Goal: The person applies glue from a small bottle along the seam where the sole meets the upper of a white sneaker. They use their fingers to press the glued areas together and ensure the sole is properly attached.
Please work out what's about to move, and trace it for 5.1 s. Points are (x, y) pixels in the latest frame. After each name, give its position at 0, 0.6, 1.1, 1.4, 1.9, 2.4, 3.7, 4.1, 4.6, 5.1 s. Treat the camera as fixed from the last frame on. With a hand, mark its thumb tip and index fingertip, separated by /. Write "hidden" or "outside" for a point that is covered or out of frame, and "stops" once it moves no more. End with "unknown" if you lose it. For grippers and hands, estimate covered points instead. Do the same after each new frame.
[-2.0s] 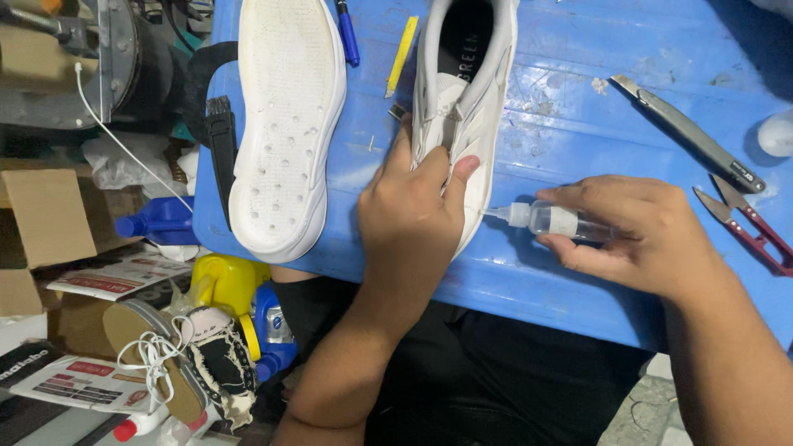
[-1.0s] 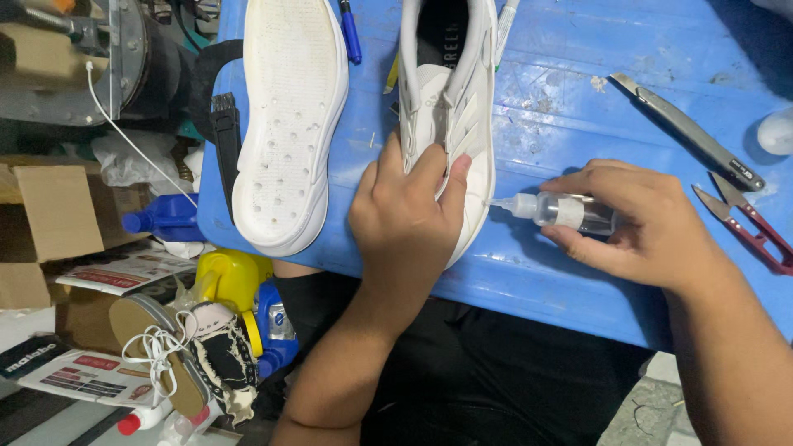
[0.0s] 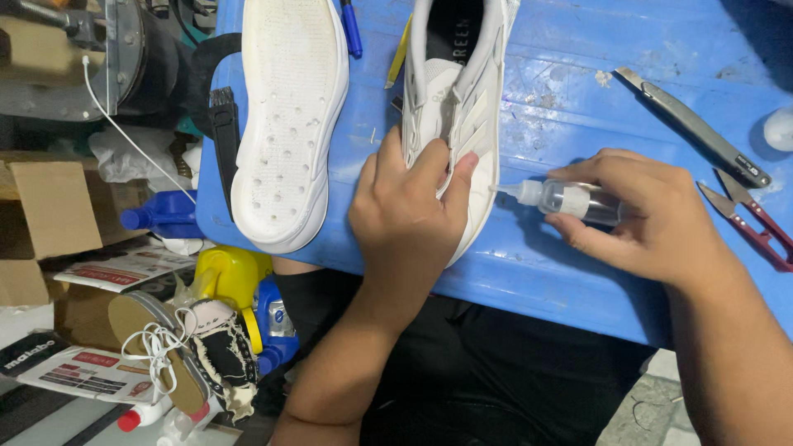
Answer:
white sneaker upper: (452, 107) (443, 111) (444, 109) (439, 133) (444, 136) (465, 166) (410, 357) (415, 357) (400, 352) (425, 349)
white perforated sneaker sole: (496, 151) (495, 136) (522, 185) (529, 174) (513, 139) (538, 181) (492, 338) (505, 341) (510, 333) (522, 330)
small clear glue bottle: (572, 201) (603, 186) (626, 184) (644, 159) (626, 145) (617, 159) stops
left hand: (473, 156)/(444, 164) (437, 226)/(469, 178) (471, 174)/(516, 152) (462, 166)/(515, 137) (423, 85)/(394, 66) (399, 59)/(377, 38) (452, 336)/(469, 309) (427, 332)/(463, 278) (388, 327)/(465, 280) (427, 332)/(470, 289)
right hand: (558, 222)/(561, 181) (591, 207)/(601, 161) (600, 207)/(616, 155) (621, 176)/(647, 129) (588, 177)/(619, 103) (695, 280)/(736, 246) (490, 367)/(486, 301) (542, 353)/(532, 301) (578, 351)/(572, 301) (555, 359)/(509, 249)

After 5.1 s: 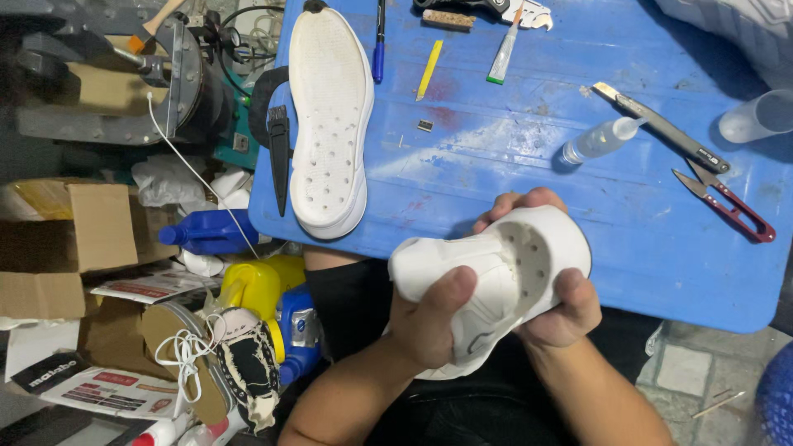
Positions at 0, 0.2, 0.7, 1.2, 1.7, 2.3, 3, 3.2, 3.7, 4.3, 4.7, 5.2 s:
white sneaker upper: (461, 295) (445, 299) (415, 277) (415, 260) (435, 225) (403, 229) (308, 179) (357, 151) (494, 149) (413, 116) (411, 104) (444, 116)
white perforated sneaker sole: (540, 266) (539, 268) (546, 266) (536, 263) (528, 198) (578, 234) (538, 252) (579, 258) (609, 269) (614, 308) (609, 274) (619, 295)
left hand: (463, 276)/(494, 250) (426, 284)/(487, 249) (360, 241)/(435, 215) (374, 225)/(434, 196) (498, 270)/(437, 208) (377, 226)/(410, 173) (260, 174)/(304, 109) (302, 154)/(319, 97) (471, 245)/(456, 202) (417, 171)/(421, 154) (428, 171)/(427, 140) (435, 153)/(471, 159)
right hand: (569, 281)/(524, 210) (597, 273)/(549, 217) (646, 279)/(604, 220) (603, 291)/(584, 204) (518, 253)/(491, 235) (625, 273)/(554, 193) (608, 286)/(573, 209) (576, 305)/(564, 213) (533, 301)/(593, 214) (574, 363)/(655, 246) (584, 329)/(635, 222) (707, 288)/(652, 238)

